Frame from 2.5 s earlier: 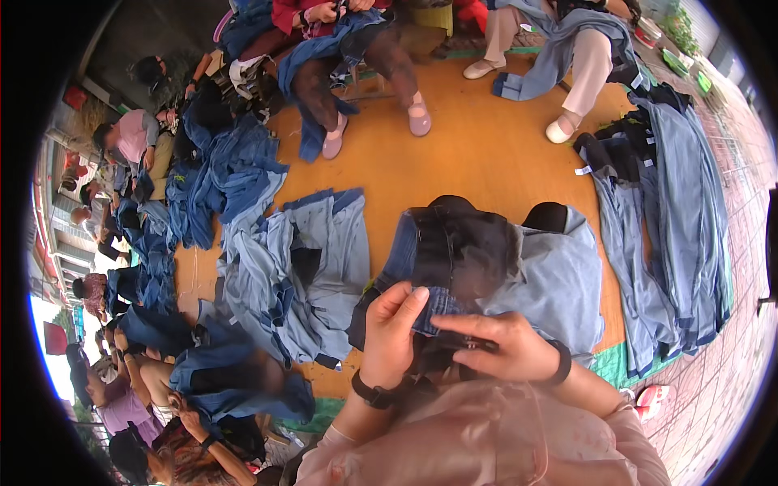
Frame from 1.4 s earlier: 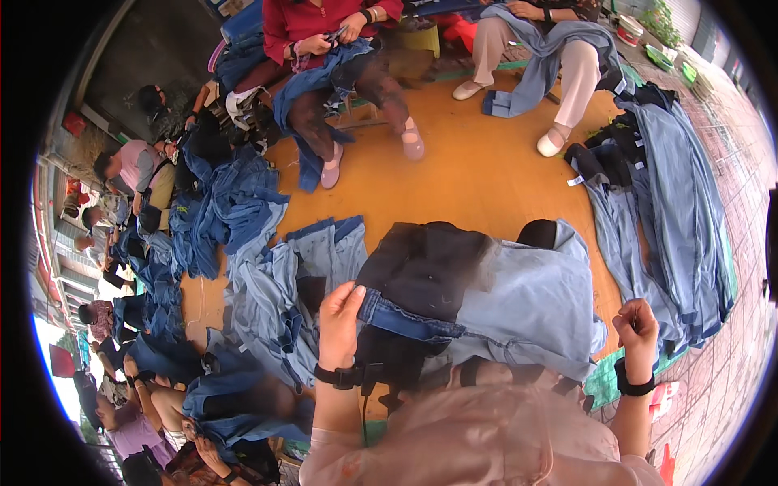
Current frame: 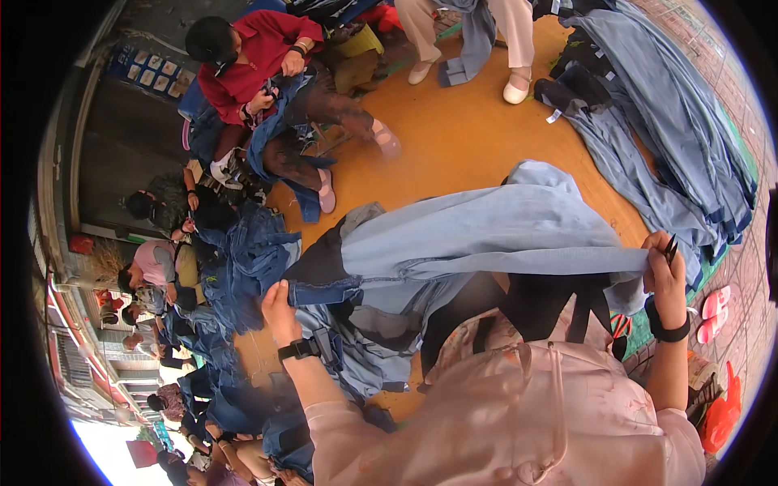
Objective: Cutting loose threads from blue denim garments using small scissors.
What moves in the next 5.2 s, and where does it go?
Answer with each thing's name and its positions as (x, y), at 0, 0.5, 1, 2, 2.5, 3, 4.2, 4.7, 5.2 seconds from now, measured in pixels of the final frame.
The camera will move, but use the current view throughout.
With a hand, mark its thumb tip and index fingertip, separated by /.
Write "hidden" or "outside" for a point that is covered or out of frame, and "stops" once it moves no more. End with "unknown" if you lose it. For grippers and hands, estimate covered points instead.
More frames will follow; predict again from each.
inside-out blue jeans: (450, 243) (504, 195) (484, 200) (504, 230) (526, 216) (553, 199) (479, 250) (498, 232) (554, 210)
small black thread snips: (671, 249) (640, 128) (610, 58) hidden hidden hidden hidden hidden hidden
left hand: (285, 283)/(285, 280) (422, 251)/(406, 243) (434, 270)/(422, 251) (423, 273)/(412, 245) (495, 258)/(486, 210) (481, 272)/(483, 247) (358, 263)/(364, 247) (551, 272)/(552, 268) (551, 278)/(549, 277)
right hand: (654, 249)/(647, 256) (614, 131)/(598, 131) (585, 53)/(570, 50) (508, 323)/(505, 316) (636, 143)/(631, 130) (599, 106)/(601, 104) (609, 285)/(600, 281) (584, 299)/(580, 281) (549, 310)/(540, 306)

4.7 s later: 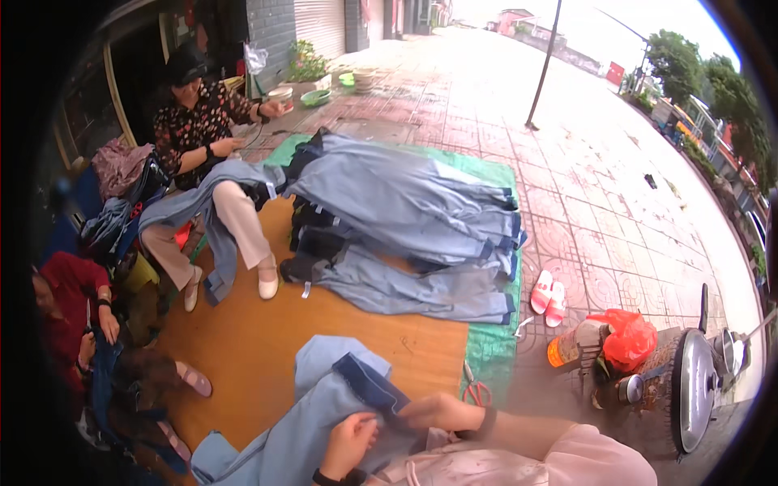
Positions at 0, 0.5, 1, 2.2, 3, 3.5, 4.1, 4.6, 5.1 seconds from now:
inside-out blue jeans: (310, 425) (336, 386) (333, 386) (278, 457) (304, 416) (324, 413) (306, 426) (311, 426) (301, 418)
small black thread snips: hidden hidden hidden (402, 395) (366, 364) (386, 361) (406, 384) (423, 403) (357, 333)
left hand: (373, 425)/(373, 419) (374, 430)/(374, 429) (308, 427)/(299, 403) (288, 434)/(301, 422) (300, 417)/(279, 396) (306, 400)/(310, 399) (319, 456)/(325, 452) (300, 457)/(298, 439) (288, 414)/(280, 403)
right hand: (412, 425)/(399, 415) (388, 454)/(378, 456) (373, 439)/(364, 436) (390, 411)/(394, 419) (355, 382)/(350, 375) (374, 378)/(371, 378) (416, 410)/(399, 404) (418, 410)/(399, 396) (345, 344)/(338, 342)

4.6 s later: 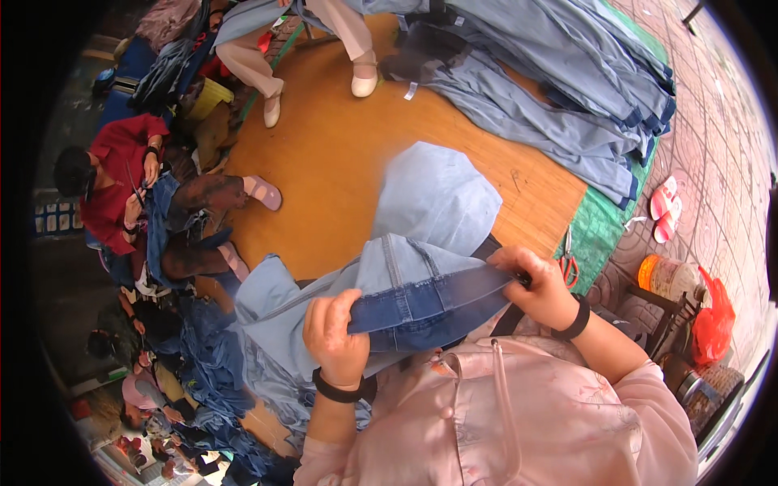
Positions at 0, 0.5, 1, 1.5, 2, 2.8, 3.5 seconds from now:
inside-out blue jeans: (377, 279) (367, 266) (356, 272) (365, 272) (363, 265) (352, 268) (376, 270)
small black thread snips: (523, 278) (467, 161) hidden hidden hidden (516, 240) (549, 176)
left hand: (354, 318)/(357, 297) (351, 260)/(344, 243) (269, 307)/(278, 300) (284, 298)/(302, 287) (300, 266)/(328, 257) (380, 289)/(375, 255) (391, 323)/(373, 279)
right hand: (512, 285)/(498, 260) (448, 172)/(437, 167) (505, 176)/(503, 187) (525, 156)/(530, 160) (516, 254)/(506, 248) (490, 279)/(486, 290) (527, 180)/(532, 209)

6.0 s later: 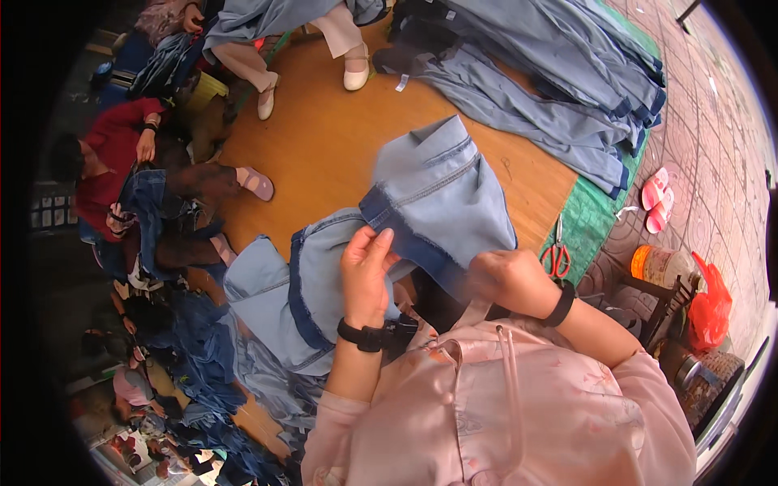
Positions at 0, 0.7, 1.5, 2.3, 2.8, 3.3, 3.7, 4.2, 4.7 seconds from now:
inside-out blue jeans: (395, 231) (352, 249) (390, 235) (403, 243) (401, 240) (382, 257) (378, 264) (343, 263) (348, 246)
small black thread snips: hidden hidden (506, 199) (546, 208) (549, 237) (535, 262) (542, 255) (518, 232) (519, 213)
left hand: (387, 233)/(387, 231) (419, 255)/(416, 230) (398, 227)/(410, 213) (396, 213)/(413, 203) (378, 246)/(380, 227) (400, 293)/(404, 289) (399, 293)/(413, 278) (329, 288)/(344, 248) (395, 275)/(404, 248)
right hand: (481, 285)/(483, 272) (469, 262)/(469, 241) (489, 218)/(479, 216) (524, 236)/(519, 219) (525, 260)/(526, 251) (513, 290)/(512, 279) (520, 270)/(520, 262) (503, 243)/(505, 242) (504, 224)/(503, 223)

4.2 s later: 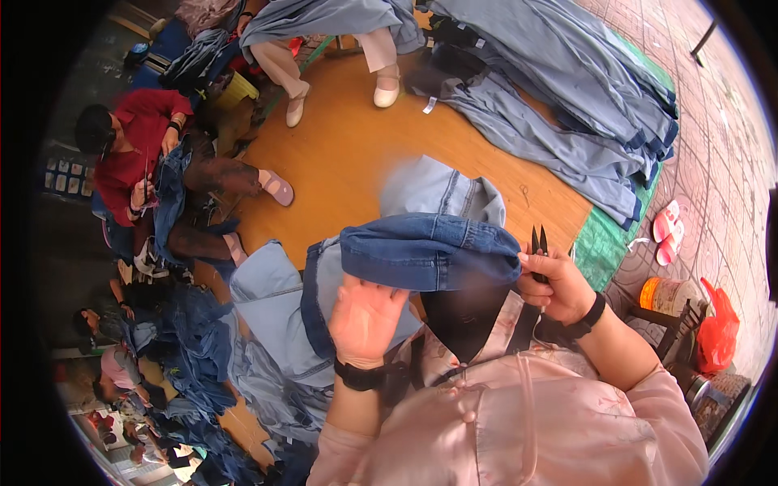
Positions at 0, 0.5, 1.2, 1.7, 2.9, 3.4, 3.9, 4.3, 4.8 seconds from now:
inside-out blue jeans: (365, 261) (371, 247) (372, 259) (374, 260) (382, 271) (387, 263) (357, 268) (305, 302) (307, 292)
small black thread snips: (539, 247) (540, 229) (561, 209) (522, 228) hidden hidden hidden hidden hidden
left hand: (348, 285)/(367, 247) (416, 279)/(427, 254) (409, 278)/(421, 253) (393, 285)/(404, 261) (361, 303)/(359, 269) (378, 318)/(397, 291) (352, 309)/(350, 285) (233, 329)/(237, 315) (257, 312)/(256, 299)
right hand: (524, 257)/(525, 257) (525, 239)/(524, 239) (535, 216)/(535, 225) (509, 238)/(504, 234) (561, 289)/(544, 264) (526, 300)/(509, 280) (417, 337)/(367, 314) (437, 315)/(410, 301) (363, 313)/(351, 299)

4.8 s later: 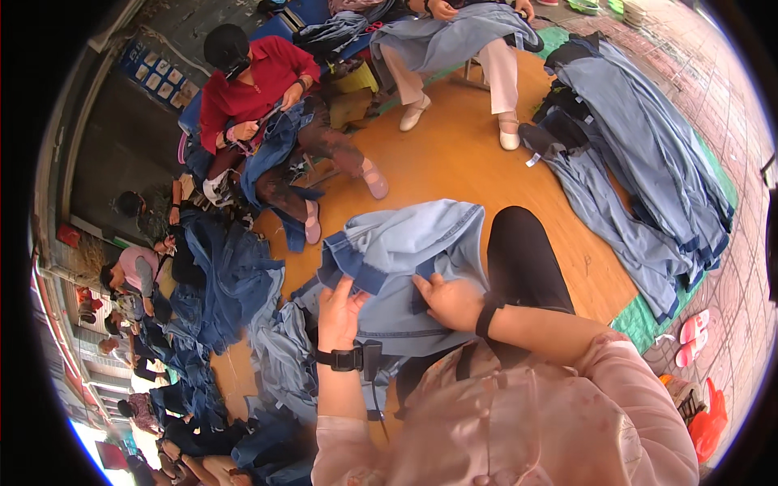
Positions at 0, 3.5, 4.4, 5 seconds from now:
inside-out blue jeans: (395, 273) (685, 327) (644, 137) (644, 137)
left hand: (342, 272)/(344, 262) (547, 332)/(554, 327) (537, 183)/(539, 178) (433, 263)/(432, 260)

